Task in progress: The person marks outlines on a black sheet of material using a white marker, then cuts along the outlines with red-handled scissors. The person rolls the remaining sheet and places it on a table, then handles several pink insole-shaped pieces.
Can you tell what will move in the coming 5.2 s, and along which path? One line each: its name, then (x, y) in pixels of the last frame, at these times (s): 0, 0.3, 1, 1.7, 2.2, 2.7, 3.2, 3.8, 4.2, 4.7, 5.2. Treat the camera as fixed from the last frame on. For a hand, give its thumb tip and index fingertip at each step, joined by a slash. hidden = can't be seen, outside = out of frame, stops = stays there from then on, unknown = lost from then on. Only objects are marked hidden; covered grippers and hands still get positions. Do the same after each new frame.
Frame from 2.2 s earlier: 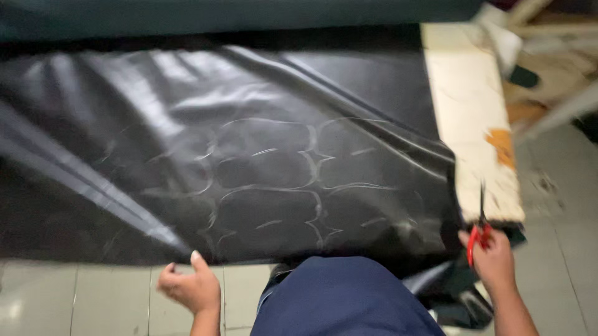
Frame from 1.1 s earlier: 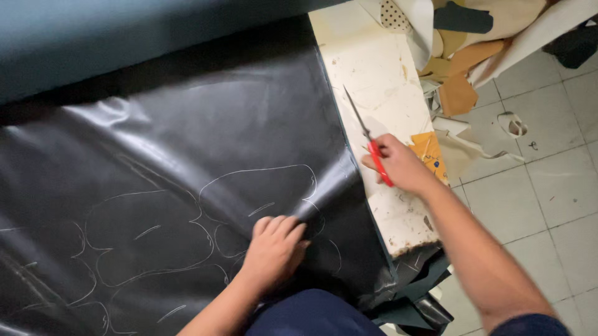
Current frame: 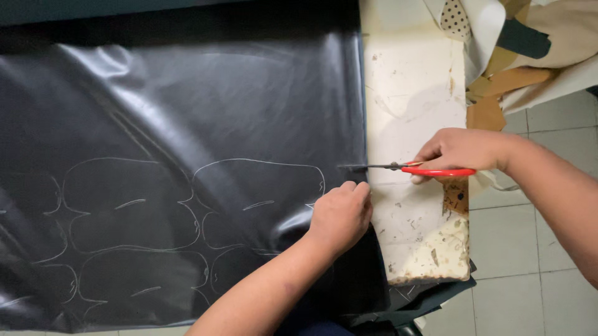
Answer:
red-handled scissors: (407, 168) (400, 170) (368, 170) (319, 168) (272, 154) (214, 156) (211, 163) (213, 170) (201, 165) (177, 166) (180, 157)
black sheet with white outlines: (182, 182) (181, 181) (163, 182) (127, 196) (85, 209) (78, 213) (113, 201) (77, 194) (62, 185) (56, 184) (46, 187)
left hand: (368, 200)/(362, 198) (371, 206)/(366, 204) (364, 227)/(356, 222) (363, 265)/(358, 258) (364, 295)/(359, 285) (360, 320)/(376, 311) (290, 262)/(286, 262) (207, 209)/(209, 203) (196, 210)/(195, 209) (193, 222)/(192, 219) (172, 227)/(183, 202)
right hand: (413, 181)/(421, 178) (405, 188)/(417, 183) (373, 185)/(388, 183) (319, 175)/(335, 182) (272, 161)/(294, 168) (213, 170)/(244, 160) (204, 173)/(238, 174) (204, 183)/(234, 176) (203, 175)/(217, 181) (178, 177)/(196, 182) (181, 165)/(198, 170)

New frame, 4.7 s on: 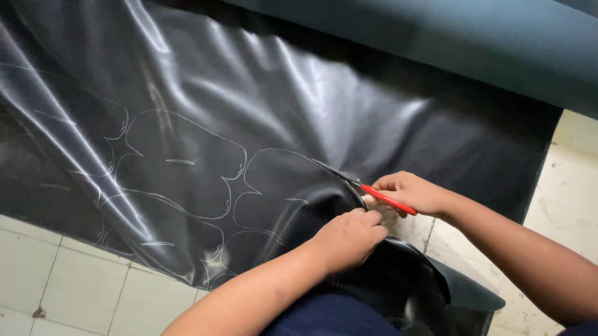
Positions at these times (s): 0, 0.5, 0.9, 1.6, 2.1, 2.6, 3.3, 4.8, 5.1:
red-handled scissors: (364, 188) (357, 177) (374, 168) (392, 233) (352, 244) (352, 258) (363, 243) (350, 177) (343, 172)
black sheet with white outlines: (271, 168) (258, 167) (239, 177) (235, 174) (196, 210) (224, 192) (238, 185) (254, 168) (251, 166)
left hand: (373, 244)/(374, 241) (353, 240)/(381, 226) (184, 227)/(157, 217) (117, 241)/(145, 221) (107, 284)/(108, 284) (120, 265)/(127, 267) (101, 274)/(106, 268) (342, 209)/(340, 204) (341, 208)/(340, 202)
right hand: (368, 199)/(373, 207) (363, 187)/(363, 192) (376, 178)/(379, 177) (390, 250)/(393, 244) (344, 259)/(352, 257) (344, 273)/(353, 268) (356, 260)/(364, 255) (355, 186)/(360, 195) (346, 182)/(353, 188)

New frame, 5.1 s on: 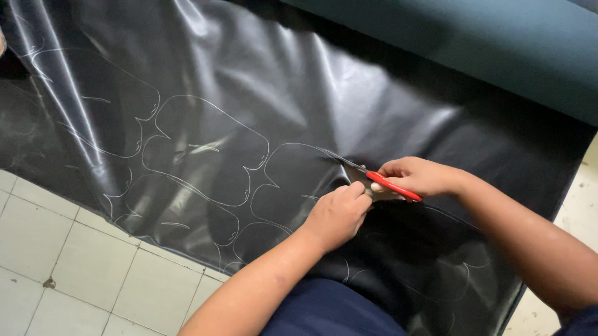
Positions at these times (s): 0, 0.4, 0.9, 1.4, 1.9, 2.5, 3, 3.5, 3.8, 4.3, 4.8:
red-handled scissors: (369, 174) (370, 174) (352, 155) (327, 139) (287, 132) (272, 128) (279, 138) (280, 142) (271, 141) (249, 120) (212, 97)
black sheet with white outlines: (278, 161) (277, 159) (272, 153) (264, 149) (259, 148) (238, 150) (227, 139) (217, 129) (201, 128) (190, 118) (172, 111)
left hand: (366, 210)/(366, 204) (367, 213)/(364, 211) (367, 218)/(363, 219) (359, 229)/(358, 226) (356, 243)/(354, 240) (300, 217)/(312, 207) (266, 149)/(272, 133) (256, 162)/(258, 157) (242, 165)/(246, 161) (232, 174)/(233, 171) (225, 181)/(222, 180)
right hand: (372, 185)/(378, 191) (378, 183)/(378, 191) (355, 166)/(364, 175) (331, 148)/(343, 155) (285, 141)/(307, 149) (270, 140)/(294, 147) (274, 145)/(293, 151) (278, 151)/(291, 157) (272, 149)/(278, 157) (249, 130)/(261, 140) (212, 104)/(230, 115)

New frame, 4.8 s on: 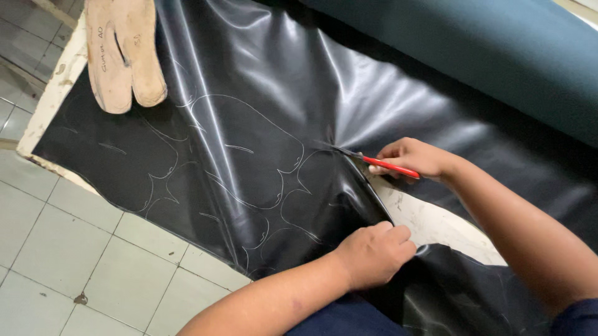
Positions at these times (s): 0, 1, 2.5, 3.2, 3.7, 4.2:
red-handled scissors: (366, 160) (311, 137) (323, 142) stops
black sheet with white outlines: (327, 173) (308, 171) (258, 140) (217, 125) (208, 142) (191, 112)
tan double-insole template: (124, 45) (124, 45) (124, 45) (127, 44) (157, 58) outside
left hand: (401, 256)/(401, 256) (390, 279)/(393, 279) (91, 164)/(72, 140) (80, 155)/(54, 122) (77, 161)/(68, 121) (70, 158)/(65, 116)
right hand: (371, 169)/(378, 177) (310, 148)/(327, 158) (260, 130)/(270, 126) (165, 93)/(196, 83) (201, 113)/(207, 120) (308, 139)/(319, 143)

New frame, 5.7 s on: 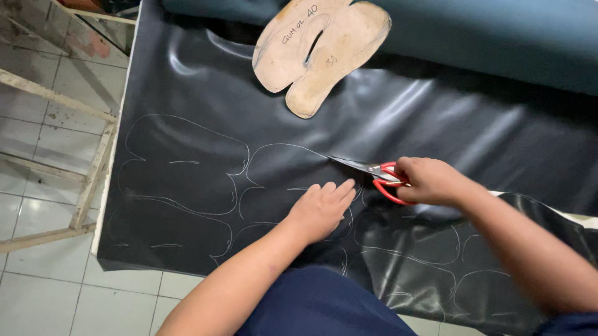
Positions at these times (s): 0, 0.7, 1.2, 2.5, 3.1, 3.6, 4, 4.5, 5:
red-handled scissors: (378, 173) (384, 180) (362, 168) (326, 149) (299, 138) (275, 138) (254, 136) (236, 131) (218, 122)
black sheet with white outlines: (336, 182) (329, 182) (327, 178) (310, 168) (299, 162) (296, 160) (292, 162) (289, 164) (284, 162)
thin marking pen: hidden hidden hidden (344, 142) (320, 126) (294, 129) (273, 129) (257, 126) (237, 115)
left hand: (340, 219)/(350, 193) (350, 196)/(350, 194) (353, 197)/(350, 197) (353, 211)/(352, 211) (355, 217)/(353, 219) (356, 225)/(352, 228) (356, 231)/(351, 235) (353, 240)/(348, 243) (358, 241)/(352, 245)
right hand: (399, 190)/(399, 175) (397, 193)/(388, 194) (374, 180)/(367, 182) (337, 157)/(340, 162) (308, 145)/(317, 151) (283, 146)/(294, 152) (260, 147)/(278, 150) (239, 142)/(260, 147) (223, 132)/(243, 135)

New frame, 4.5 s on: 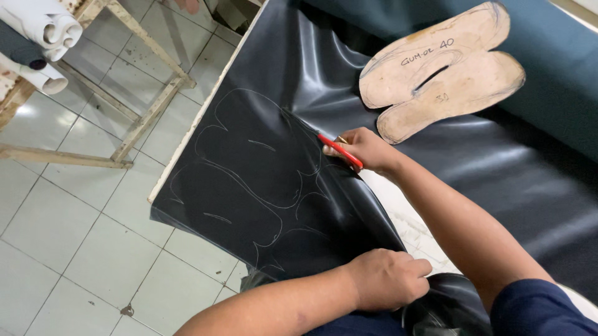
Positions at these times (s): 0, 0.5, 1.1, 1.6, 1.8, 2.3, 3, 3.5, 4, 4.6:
red-handled scissors: (321, 138) (307, 123) (313, 120) (300, 114) (292, 109) (278, 100) (272, 91) (271, 94) (259, 86) (324, 82)
black sheet with white outlines: (360, 187) (354, 182) (350, 172) stops
thin marking pen: (343, 140) (329, 123) (325, 118) (322, 114) (313, 109) (296, 101) (292, 96) (289, 92) (275, 84) (365, 94)
left hand: (410, 289)/(404, 290) (415, 292)/(407, 294) (354, 192)/(351, 188) (320, 201)/(308, 166) (319, 201)/(307, 165) (319, 201)/(307, 166) (316, 198)/(306, 168) (315, 197)/(305, 171) (312, 195)/(307, 176) (313, 192)/(309, 173)
right hand: (322, 150)/(336, 160) (310, 135)/(325, 143) (317, 128)/(325, 141) (304, 126)/(318, 136) (297, 122)/(312, 131) (282, 111)/(301, 119) (275, 102)/(288, 112) (275, 105)/(289, 109) (258, 100)/(283, 103) (355, 98)/(359, 89)

